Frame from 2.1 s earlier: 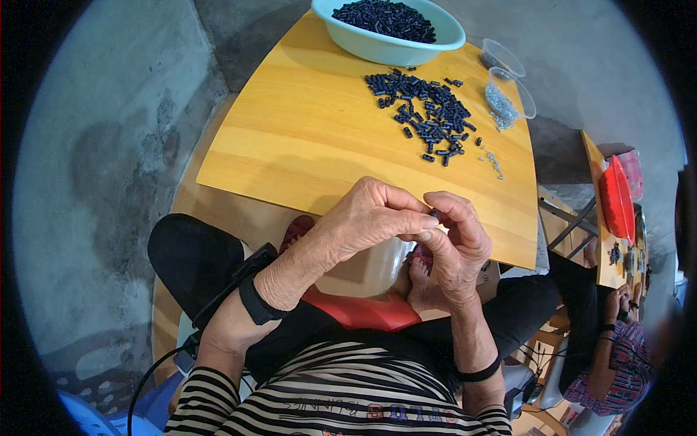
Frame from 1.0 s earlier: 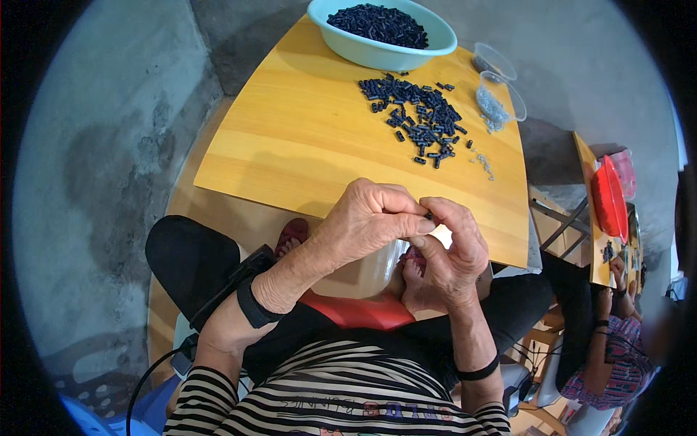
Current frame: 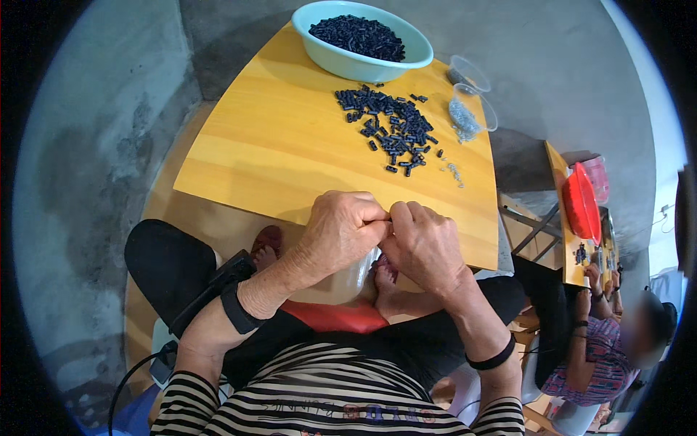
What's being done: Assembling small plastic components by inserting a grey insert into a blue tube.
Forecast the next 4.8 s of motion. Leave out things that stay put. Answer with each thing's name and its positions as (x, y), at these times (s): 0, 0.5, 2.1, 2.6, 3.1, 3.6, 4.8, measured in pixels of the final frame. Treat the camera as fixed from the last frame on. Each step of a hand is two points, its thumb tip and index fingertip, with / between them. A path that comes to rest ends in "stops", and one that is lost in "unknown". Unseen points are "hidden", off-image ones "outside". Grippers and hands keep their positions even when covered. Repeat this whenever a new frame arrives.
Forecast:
dark blue plastic tube with insert: (388, 219) hidden hidden (384, 204) hidden hidden (390, 221)
left hand: (384, 226)/(382, 224) (370, 219)/(366, 220) (370, 208)/(368, 207) (374, 207)/(371, 207) (369, 209)/(367, 209) (372, 207)/(370, 207) (386, 220)/(384, 225)
right hand: (393, 232)/(400, 226) (377, 223)/(392, 220) (369, 215)/(387, 211) (375, 211)/(392, 208) (372, 218)/(388, 213) (375, 215)/(389, 211) (372, 229)/(386, 205)

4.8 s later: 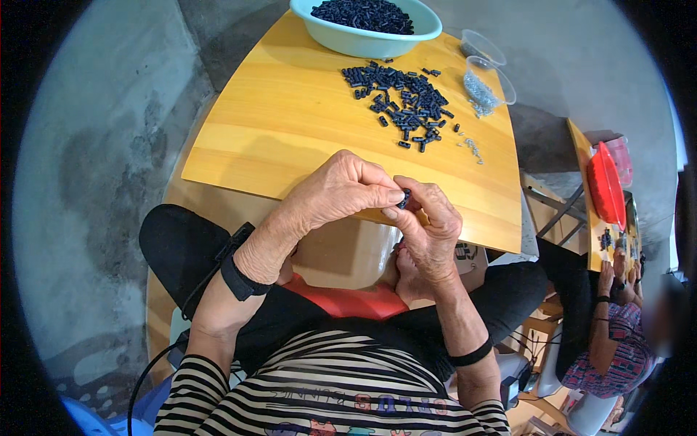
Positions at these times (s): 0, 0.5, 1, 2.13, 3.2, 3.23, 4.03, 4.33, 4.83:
dark blue plastic tube with insert: (403, 199) (401, 195) (403, 202) hidden (429, 227) (430, 228) (419, 199) (415, 189) (414, 192)
left hand: (398, 198)/(396, 203) (393, 208)/(390, 209) (398, 199)/(392, 211) (386, 221)/(376, 220) (415, 231)/(413, 227) (419, 232)/(419, 227) (409, 196)/(406, 188) (410, 194)/(407, 188) (405, 200)/(403, 192)
right hand: (384, 209)/(398, 182) (384, 209)/(397, 181) (387, 214)/(400, 184) (395, 228)/(408, 223) (416, 245)/(425, 224) (422, 247)/(428, 221) (415, 188)/(413, 184) (418, 189)/(414, 186) (452, 156)/(438, 155)

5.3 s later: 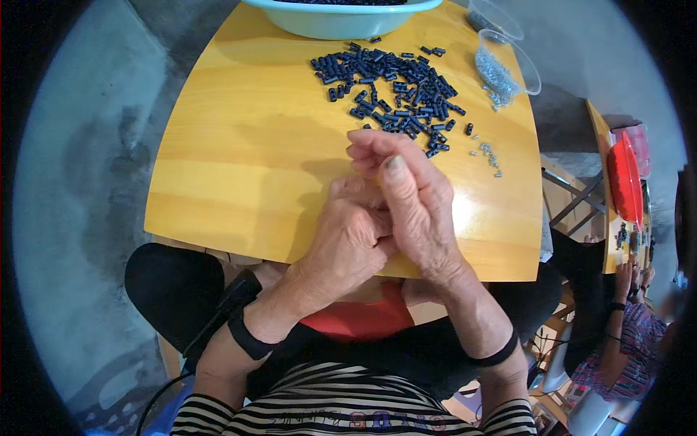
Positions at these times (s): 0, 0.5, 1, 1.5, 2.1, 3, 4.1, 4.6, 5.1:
left hand: (408, 234)/(407, 225) (408, 223)/(392, 188) (393, 232)/(390, 216) (413, 252)/(416, 237) (351, 150)/(355, 126) (391, 101)/(392, 97) (394, 97)/(395, 88) (372, 186)/(373, 178) (365, 182)/(370, 165)
right hand: (384, 157)/(357, 142) (346, 207)/(334, 151) (383, 264)/(389, 216) (552, 244)/(559, 222) (548, 210)/(551, 187) (446, 193)/(445, 180) stops

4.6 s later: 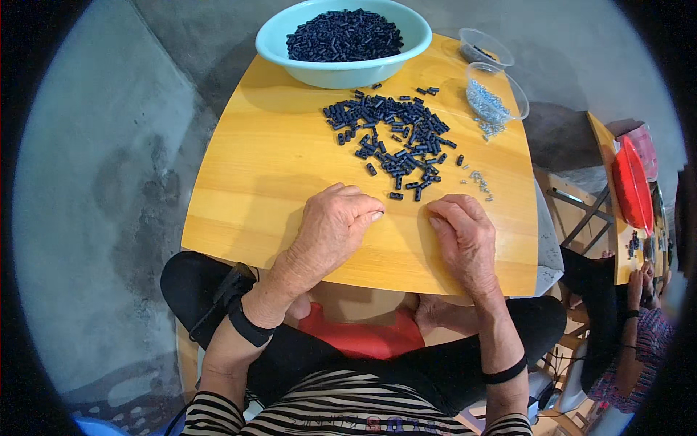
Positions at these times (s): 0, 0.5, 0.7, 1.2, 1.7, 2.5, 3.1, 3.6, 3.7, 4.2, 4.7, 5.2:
dark blue plastic tube: (395, 195) (395, 195) (395, 195) (395, 195) (385, 197) (367, 201) (351, 209) (349, 213) (346, 211) (349, 220) (373, 235) (377, 247)
left hand: (375, 215)/(376, 209) (370, 212)/(374, 198) (368, 215)/(371, 195) (379, 218)/(384, 193) (392, 213)/(399, 199) (361, 208)/(366, 191) (345, 214)/(356, 204) (341, 216)/(353, 203) (340, 216)/(352, 205) (339, 220)/(344, 208) (359, 237)/(366, 228) (370, 250)/(376, 240)
right hand: (440, 218)/(437, 209) (440, 219)/(438, 210) (440, 219)/(437, 210) (441, 218)/(437, 209) (439, 220)/(437, 209) (476, 188)/(474, 177) (455, 221)/(455, 220) (447, 225)/(444, 218) (447, 224)/(446, 219) (449, 227)/(451, 222) (392, 248)/(393, 245) (385, 250)/(387, 245)

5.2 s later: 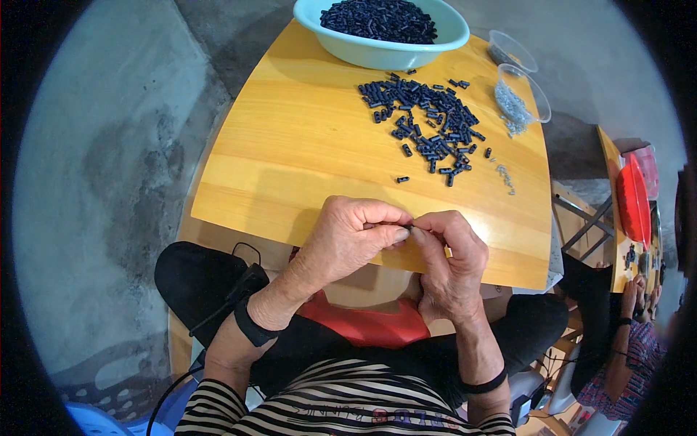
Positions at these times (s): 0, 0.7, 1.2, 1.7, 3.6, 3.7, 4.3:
right hand: (418, 231)/(422, 226) (435, 216)/(431, 208) (432, 215)/(429, 207) (426, 217)/(421, 210) (421, 228)/(412, 205) (419, 229)/(410, 206) (412, 228)/(401, 202)

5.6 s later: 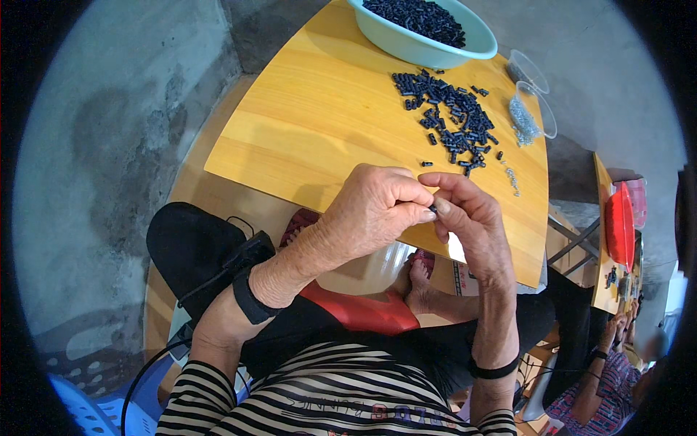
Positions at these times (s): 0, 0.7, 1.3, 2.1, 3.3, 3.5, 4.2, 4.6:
dark blue plastic tube: (431, 208) (429, 205) (427, 207) (426, 201) (422, 200) (423, 191) (431, 198) (444, 199)
small dark plastic insert: (426, 163) (426, 163) (426, 163) (426, 163) (426, 163) (426, 163) (447, 187) (454, 193)
left hand: (427, 214)/(424, 207) (425, 209)/(425, 202) (421, 209)/(424, 204) (420, 205)/(424, 198) (419, 203)/(419, 195) (419, 198)/(418, 190) (427, 204)/(427, 194) (438, 207)/(438, 198)
right hand: (434, 203)/(423, 184) (435, 204)/(419, 186) (429, 208)/(418, 188) (429, 205)/(418, 184) (430, 204)/(418, 183) (441, 170)/(439, 156) (450, 185)/(440, 174) (462, 191)/(453, 182)

